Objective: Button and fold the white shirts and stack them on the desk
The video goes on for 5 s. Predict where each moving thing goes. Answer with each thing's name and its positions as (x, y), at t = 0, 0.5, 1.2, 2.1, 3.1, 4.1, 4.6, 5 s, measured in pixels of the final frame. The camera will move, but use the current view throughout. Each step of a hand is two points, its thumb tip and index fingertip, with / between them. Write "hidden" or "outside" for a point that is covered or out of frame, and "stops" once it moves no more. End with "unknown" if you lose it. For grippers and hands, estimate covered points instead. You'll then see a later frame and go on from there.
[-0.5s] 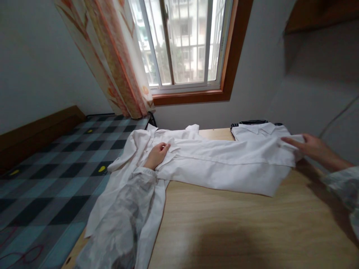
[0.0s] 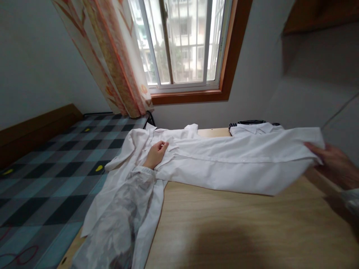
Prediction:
white button-up shirt: (233, 161) (234, 163) (235, 161) (237, 159) (238, 159) stops
left hand: (168, 144)/(166, 149) (174, 147)/(170, 148) (178, 155)/(174, 154) (180, 155)/(176, 155) (183, 155)/(181, 155) (184, 155)/(178, 154) (181, 154)/(182, 152) (184, 156)/(186, 155)

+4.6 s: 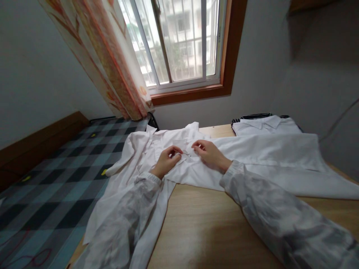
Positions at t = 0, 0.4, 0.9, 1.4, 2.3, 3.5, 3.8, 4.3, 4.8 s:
left hand: (181, 155)/(182, 154) (185, 157)/(186, 156) (200, 161)/(198, 162) (199, 157)/(198, 160) (200, 158)/(198, 161) (196, 155)/(195, 158) (197, 157)/(195, 158) (226, 166)/(220, 166) (226, 163)/(218, 164)
right hand: (194, 148)/(193, 150) (203, 162)/(204, 161) (203, 157)/(202, 160) (202, 157)/(203, 160) (200, 159)/(203, 161) (217, 158)/(218, 160) (225, 159)/(225, 161) stops

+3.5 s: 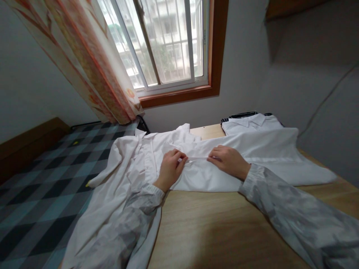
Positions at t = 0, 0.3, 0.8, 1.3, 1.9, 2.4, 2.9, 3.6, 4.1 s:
white button-up shirt: (231, 155) (231, 156) (235, 155) (236, 156) (236, 156) (235, 157) (231, 157) (227, 160) (225, 160)
left hand: (187, 158)/(187, 160) (188, 159)/(187, 161) (217, 167)/(212, 167) (217, 163)/(210, 165) (214, 164)/(213, 166) (216, 165)/(215, 165) (208, 164)/(206, 165) (218, 169)/(220, 163) (225, 165)/(224, 169)
right hand: (208, 159)/(210, 161) (216, 159)/(216, 161) (217, 158)/(217, 160) (215, 159)/(215, 162) (215, 159)/(215, 161) (221, 151)/(221, 152) (232, 163)/(232, 162) (229, 158)/(230, 163) (227, 161)/(226, 165)

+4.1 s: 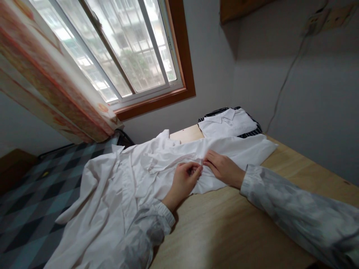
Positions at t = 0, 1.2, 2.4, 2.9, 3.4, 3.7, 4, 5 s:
left hand: (203, 168)/(204, 172) (202, 170)/(204, 172) (210, 167)/(206, 170) (220, 157)/(219, 160) (222, 155)/(219, 159) (224, 156)/(219, 160) stops
right hand: (204, 163)/(205, 167) (203, 164)/(204, 168) (219, 152)/(220, 155) (224, 160)/(227, 159) (221, 159)/(223, 160) (222, 159)/(222, 164) (222, 161)/(222, 167) (223, 159)/(222, 163)

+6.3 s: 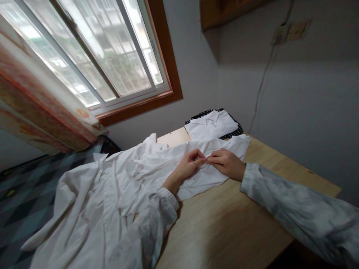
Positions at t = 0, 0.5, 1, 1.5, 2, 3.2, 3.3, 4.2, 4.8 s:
white button-up shirt: (192, 163) (193, 163) (192, 163) (193, 164) (194, 165) (193, 166) (193, 165) (193, 168) (177, 172)
left hand: (209, 160)/(204, 161) (209, 158)/(206, 162) (208, 159)/(207, 161) (206, 160)/(206, 162) (189, 144)/(187, 149) (186, 147)/(181, 155) (184, 144)/(178, 156) (154, 167)/(154, 163) (134, 194)/(126, 195)
right hand: (209, 163)/(206, 165) (210, 164)/(206, 167) (209, 164)/(205, 166) (211, 162)/(208, 164) (219, 154)/(216, 145) (225, 155)/(217, 150) (226, 154)/(218, 148) (268, 143)/(276, 149) (173, 157)/(171, 152)

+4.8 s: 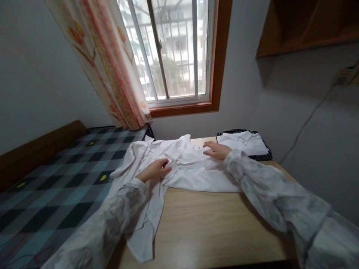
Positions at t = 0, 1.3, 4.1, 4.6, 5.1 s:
white button-up shirt: (205, 167) (205, 166) (196, 157) (188, 169) (187, 172)
left hand: (173, 169)/(167, 168) (177, 168)/(174, 168) (154, 141)/(153, 145) (155, 158)/(149, 162) (161, 169)/(155, 170)
right hand: (205, 155)/(203, 151) (200, 143)/(201, 145) unknown

